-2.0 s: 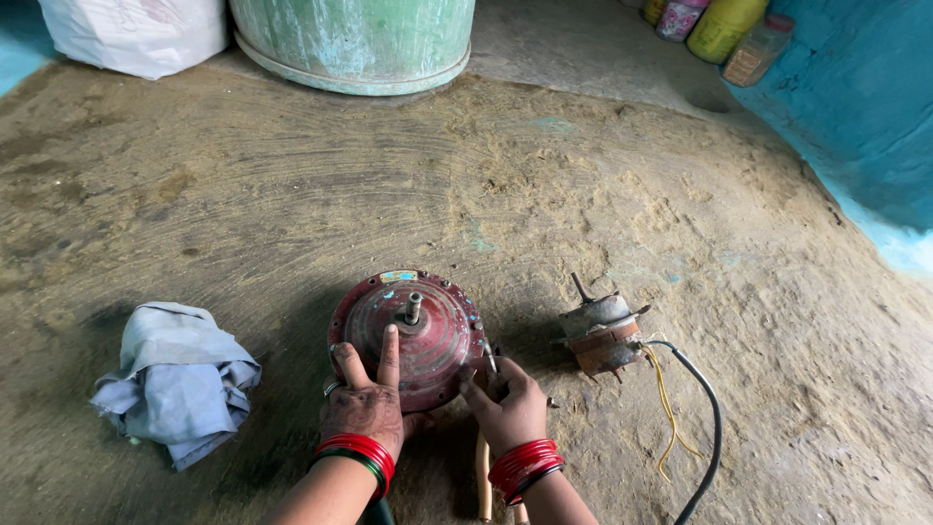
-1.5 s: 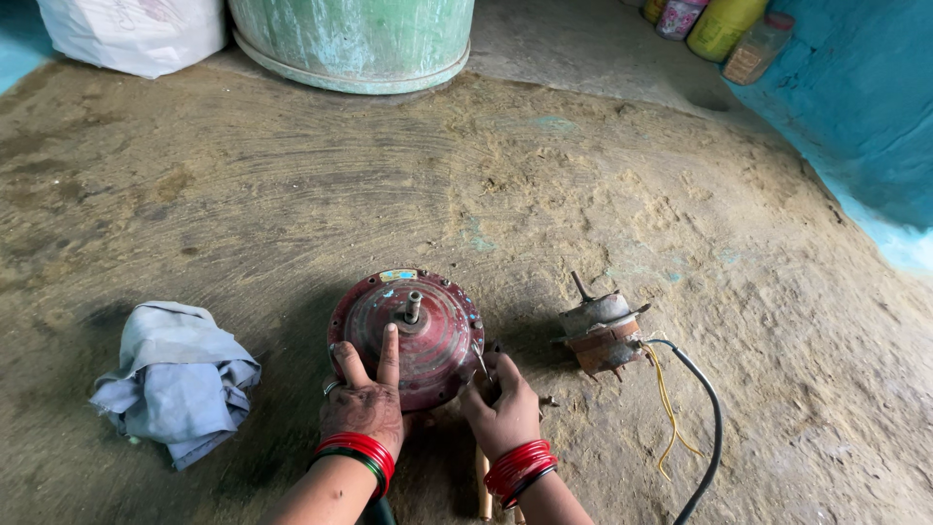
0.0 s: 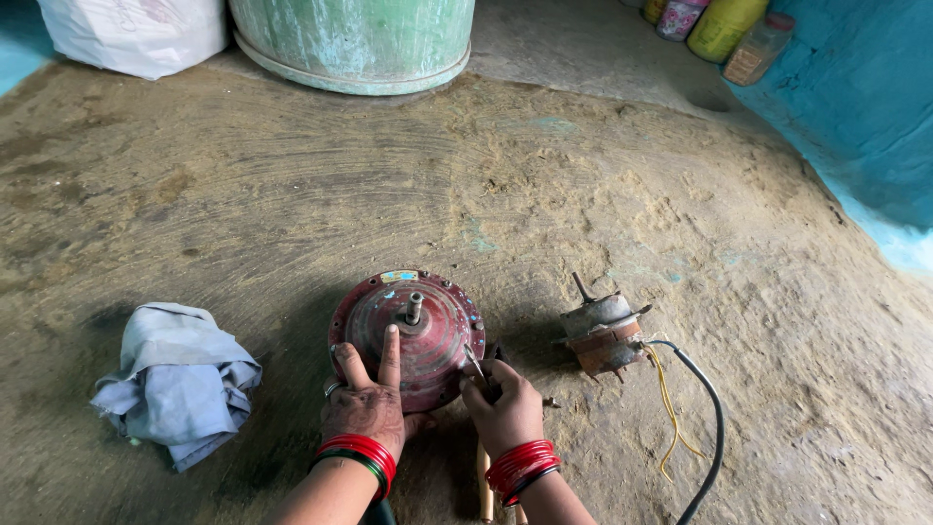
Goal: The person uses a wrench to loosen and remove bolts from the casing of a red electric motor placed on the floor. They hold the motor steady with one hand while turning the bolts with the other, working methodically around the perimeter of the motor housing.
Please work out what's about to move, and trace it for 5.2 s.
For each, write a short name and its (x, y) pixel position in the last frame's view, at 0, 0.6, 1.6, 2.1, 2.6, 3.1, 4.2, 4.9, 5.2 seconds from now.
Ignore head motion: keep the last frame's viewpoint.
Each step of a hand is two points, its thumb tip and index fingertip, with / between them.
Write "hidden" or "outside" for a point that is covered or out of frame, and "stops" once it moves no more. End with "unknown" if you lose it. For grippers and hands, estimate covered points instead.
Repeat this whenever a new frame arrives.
small metal wrench: (477, 366) (491, 365) (481, 391) (484, 392) (457, 392) (485, 397) (481, 380) (481, 390) (484, 382)
left hand: (425, 422)/(389, 327) (382, 406)/(388, 323) (429, 420)/(384, 320) (430, 423)/(388, 321) (426, 416)/(388, 331) (423, 427)/(384, 325) (419, 430)/(389, 325) (422, 424)/(392, 330) (412, 404)/(403, 326)
right hand: (463, 383)/(471, 375) (482, 368)/(494, 370) (488, 401)/(479, 408) (487, 400)/(481, 420) (441, 386)/(416, 395) (491, 406)/(480, 423) (491, 388)/(503, 403) (494, 402)/(494, 413) (482, 409)/(487, 404)

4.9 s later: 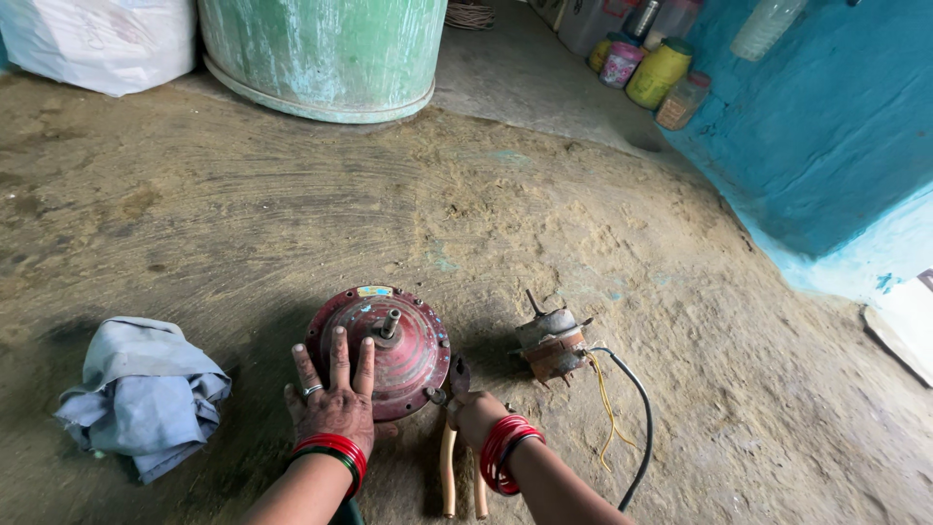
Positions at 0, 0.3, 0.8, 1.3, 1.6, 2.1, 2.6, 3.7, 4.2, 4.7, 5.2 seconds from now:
small metal wrench: (446, 403) (448, 397) (457, 369) (461, 365) (465, 365) (463, 369) (448, 362) (508, 407) (495, 388) (463, 368) (452, 369)
left hand: (393, 430)/(366, 342) (384, 411)/(378, 338) (401, 399)/(348, 326) (397, 407)/(350, 323) (392, 408)/(355, 323) (390, 408)/(354, 321) (393, 410)/(354, 324) stops
right hand: (459, 414)/(459, 424) (446, 424)/(451, 419) (463, 392)/(465, 392) (468, 375)/(469, 377) (468, 369)/(481, 380) (468, 369)/(484, 387) (439, 375)/(446, 388) (494, 432)/(504, 414) (484, 399)/(498, 392) (447, 380)/(454, 364) (446, 380)/(454, 367)

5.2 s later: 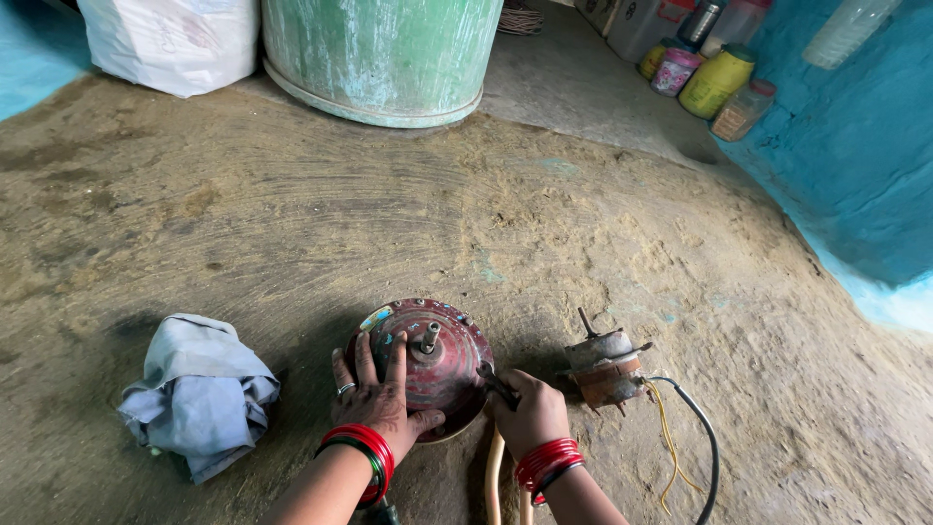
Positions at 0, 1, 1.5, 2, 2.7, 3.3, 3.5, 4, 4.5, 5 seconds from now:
small metal wrench: (497, 384) (492, 381) (500, 387) (499, 390) (500, 384) (509, 378) (505, 378) (499, 385) (513, 372) (505, 399)
right hand: (491, 394)/(500, 381) (480, 395)/(491, 381) (474, 401)/(503, 385) (487, 398)/(499, 374) (480, 388)/(492, 387) (482, 391)/(507, 395) (479, 390)/(501, 392) (475, 388)/(491, 372) (488, 385)/(502, 381) (498, 410)/(493, 405)

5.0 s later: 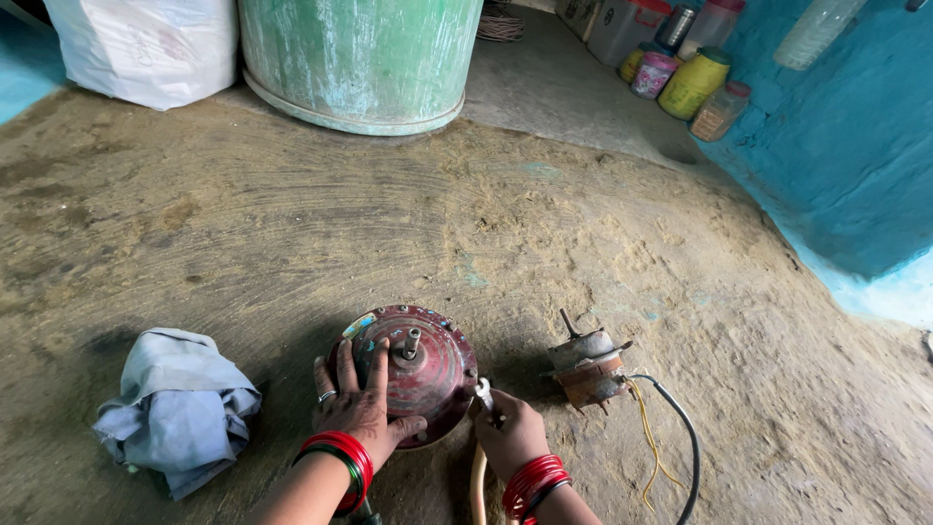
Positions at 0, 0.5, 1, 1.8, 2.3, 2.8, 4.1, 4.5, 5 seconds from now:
small metal wrench: (488, 401) (486, 404) (494, 419) (485, 410) (488, 403) (468, 403) (493, 394) (488, 402) (483, 406)
right hand: (481, 412)/(477, 407) (481, 426)/(481, 402) (496, 436)/(490, 432) (491, 419)/(484, 429) (493, 406)/(490, 425) (464, 412)/(458, 424) (492, 401)/(504, 410) (485, 406)/(504, 423) (489, 410)/(505, 422)

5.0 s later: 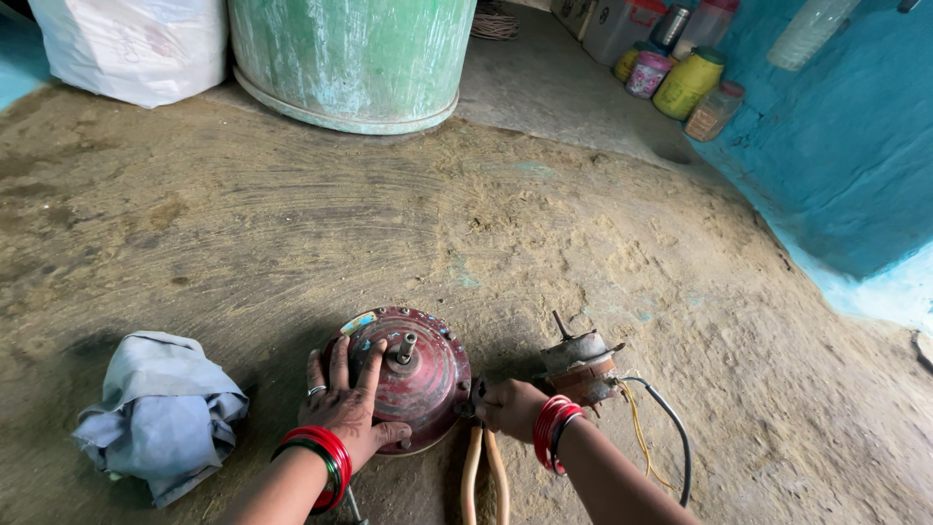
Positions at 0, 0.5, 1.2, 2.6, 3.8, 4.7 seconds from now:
small metal wrench: (474, 408) (470, 414) (465, 389) (527, 428) (454, 417) (453, 410)
left hand: (408, 436)/(379, 339) (408, 434)/(381, 340) (422, 427)/(373, 352) (386, 408)/(380, 377) (374, 396)/(370, 377) (411, 439)/(382, 350)
right hand: (480, 412)/(496, 424) (475, 414)/(488, 436) (474, 393)/(482, 407) (524, 440)/(532, 428) (452, 422)/(448, 424) (443, 423)/(447, 436)

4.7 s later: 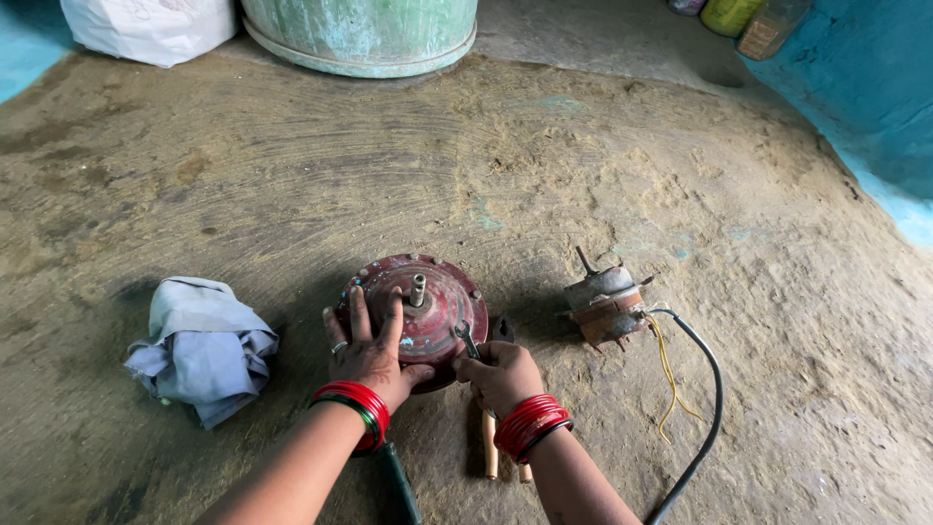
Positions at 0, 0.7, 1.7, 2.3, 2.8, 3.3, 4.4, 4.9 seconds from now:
small metal wrench: (471, 347) (481, 342) (477, 380) (498, 331) (501, 327) (494, 330) (490, 331) (493, 323)
left hand: (430, 375)/(398, 291) (435, 372)/(394, 291) (416, 362)/(397, 300) (430, 372)/(394, 286) stops
right hand: (462, 360)/(466, 372) (477, 352)/(473, 362) (476, 398)/(480, 381) (486, 347)/(492, 334) (486, 338)/(493, 320) (484, 342)/(484, 321) (477, 341)/(487, 325) (485, 337)/(477, 323)

